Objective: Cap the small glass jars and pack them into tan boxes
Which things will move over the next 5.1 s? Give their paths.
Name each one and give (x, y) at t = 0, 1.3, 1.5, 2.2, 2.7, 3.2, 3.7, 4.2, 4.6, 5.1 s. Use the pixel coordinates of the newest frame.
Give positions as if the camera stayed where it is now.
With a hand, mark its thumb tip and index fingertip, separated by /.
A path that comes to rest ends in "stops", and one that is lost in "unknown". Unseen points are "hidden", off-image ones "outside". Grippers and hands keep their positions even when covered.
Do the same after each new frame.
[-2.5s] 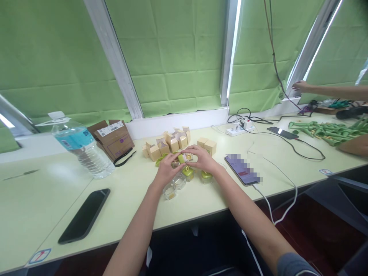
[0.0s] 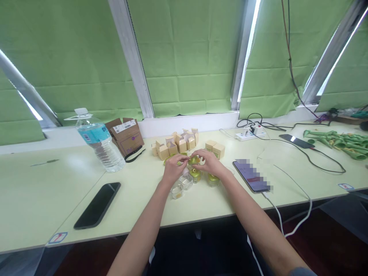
small tan box with green label: (163, 152) (163, 152) (163, 152) (162, 150) (164, 148) (165, 146) (174, 148) (179, 153) (185, 154) (178, 146)
left hand: (188, 160)/(190, 160) (180, 161)/(183, 161) (179, 160)/(182, 161) (162, 150)/(152, 143) (171, 149)/(158, 144) (172, 147)/(161, 144) (171, 143)/(173, 143) (178, 151)/(176, 145) (182, 155)/(172, 143) (179, 153)/(167, 145)
right hand: (193, 166)/(190, 158) (198, 156)/(203, 159) (201, 155)/(202, 156) (201, 155)/(200, 157) (200, 155)/(200, 157) (200, 155)/(200, 157) (200, 155)/(198, 156) (197, 165)/(196, 154) (200, 167)/(197, 155) (195, 163)/(193, 151)

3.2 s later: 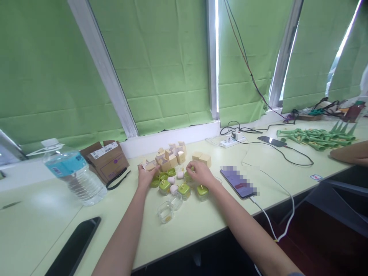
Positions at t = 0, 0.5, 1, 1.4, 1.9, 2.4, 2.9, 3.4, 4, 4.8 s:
small clear glass jar: (189, 178) (189, 177) (189, 177) (190, 179) (185, 176) (186, 172) (184, 175) (181, 182) (182, 178) (181, 172)
green jar lid with loop: (189, 175) (189, 173) (189, 173) (189, 175) (185, 171) (187, 168) (184, 171) (181, 178) (183, 174) (183, 170)
small tan box with green label: (152, 166) (159, 167) (166, 172) (172, 172) (163, 164) (173, 166) (161, 169) (161, 170) (166, 169) (171, 167)
left hand: (159, 165)/(147, 163) (156, 163)/(159, 162) (163, 170)/(163, 164) (168, 173)/(157, 163) (165, 172)/(152, 165) (177, 177)/(171, 167) (170, 172)/(158, 165) (172, 173)/(156, 163) (177, 177)/(161, 162) (181, 178)/(164, 160)
right hand: (188, 169)/(188, 172) (187, 170)/(187, 171) (186, 180)/(185, 169) (190, 183)/(186, 170) (182, 180)/(180, 167) (181, 178)/(180, 163) (181, 182)/(182, 168) (178, 188)/(174, 174) (177, 184)/(176, 168) (178, 176)/(181, 167)

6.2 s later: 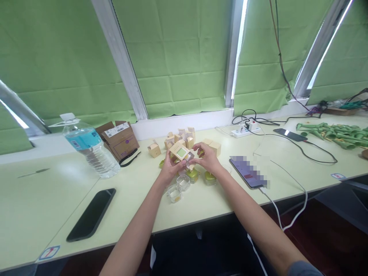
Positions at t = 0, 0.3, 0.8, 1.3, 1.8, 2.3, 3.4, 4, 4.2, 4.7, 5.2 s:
small tan box with green label: (181, 152) (183, 154) (187, 155) (186, 157) (183, 157) (183, 158) (186, 161) (179, 155) (180, 156) (183, 158) (184, 157)
left hand: (186, 161)/(178, 148) (189, 164)/(183, 149) (191, 167)/(182, 146) (188, 165)/(182, 146) (184, 161)/(178, 146) (185, 160)/(181, 150) (189, 163)/(185, 151) (181, 156)/(175, 148) (184, 159)/(178, 149) (179, 154)/(180, 149) (184, 160)/(181, 150)
right hand: (188, 160)/(192, 151) (189, 164)/(186, 146) (189, 161)/(186, 147) (189, 163)/(184, 148) (190, 159)/(184, 147) (188, 160)/(185, 148) (187, 160)/(186, 152) (187, 168)/(185, 157) (188, 164)/(185, 157) (190, 158)/(186, 155) (190, 157)/(187, 155)

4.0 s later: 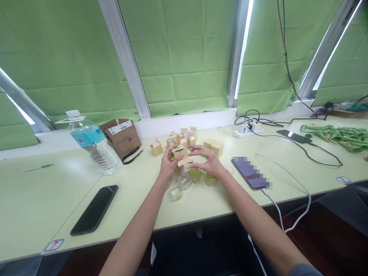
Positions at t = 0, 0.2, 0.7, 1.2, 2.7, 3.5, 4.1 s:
small tan box with green label: (181, 154) (182, 155) (185, 156) (186, 156) (188, 157) (202, 143) (202, 145)
left hand: (183, 155)/(178, 147) (186, 158)/(180, 148) (181, 153)/(182, 147) (187, 159)/(184, 148) (189, 161)/(184, 147) (186, 156)/(185, 149) (185, 160)/(188, 156)
right hand: (190, 167)/(188, 156) (190, 163)/(187, 156) (192, 157)/(189, 154) (192, 156)/(189, 154) (194, 153)/(189, 147) (201, 145)/(205, 138) (202, 148)/(204, 138)

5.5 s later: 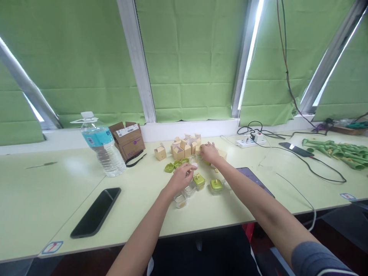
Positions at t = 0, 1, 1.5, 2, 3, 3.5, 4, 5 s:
small tan box with green label: (207, 153) (214, 150) stops
small tan box with green label: (178, 153) (178, 152) (180, 151) (185, 146) (196, 154) (193, 155) (184, 150) (188, 155)
small glass jar with green lid: (199, 182) (199, 182) (199, 182) (199, 182) (199, 182) (199, 182) (199, 180) (199, 164)
left hand: (193, 171)/(198, 169) (178, 156)/(179, 149) (179, 154)/(178, 147) (181, 146)/(177, 142) (183, 154)/(181, 149) (191, 162)/(186, 151) (180, 153)/(177, 150) (181, 153)/(173, 147)
right hand: (202, 152)/(201, 149) (199, 158)/(196, 157) (202, 160)/(197, 161) (201, 158)/(197, 158) (200, 153)/(198, 150) (202, 151)/(196, 154) (198, 182)/(192, 169) (196, 166)/(196, 162)

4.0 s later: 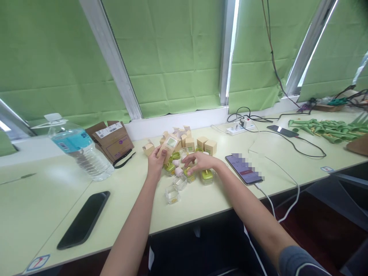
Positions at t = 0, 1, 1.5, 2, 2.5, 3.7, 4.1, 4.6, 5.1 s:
small tan box with green label: (169, 146) (173, 150) (173, 154) (176, 156) (181, 159) stops
small glass jar with green lid: (189, 173) (189, 157) (196, 148) (189, 145) (187, 146) (188, 147) (186, 149) (187, 150) (184, 153)
left hand: (166, 149)/(165, 146) (167, 149)/(159, 143) (166, 149)/(159, 144) (183, 159)/(177, 155) (190, 164)/(184, 152) (189, 162)/(180, 153) (191, 164)/(180, 154) (190, 163)/(181, 154) (188, 162)/(176, 153)
right hand: (188, 176)/(182, 164) (185, 160)/(186, 156) (192, 143)/(190, 140) (190, 149)/(190, 141) (189, 150)/(186, 141) (186, 154)/(187, 141) (185, 155)/(186, 143) (184, 155)/(185, 145) (183, 159)/(178, 148)

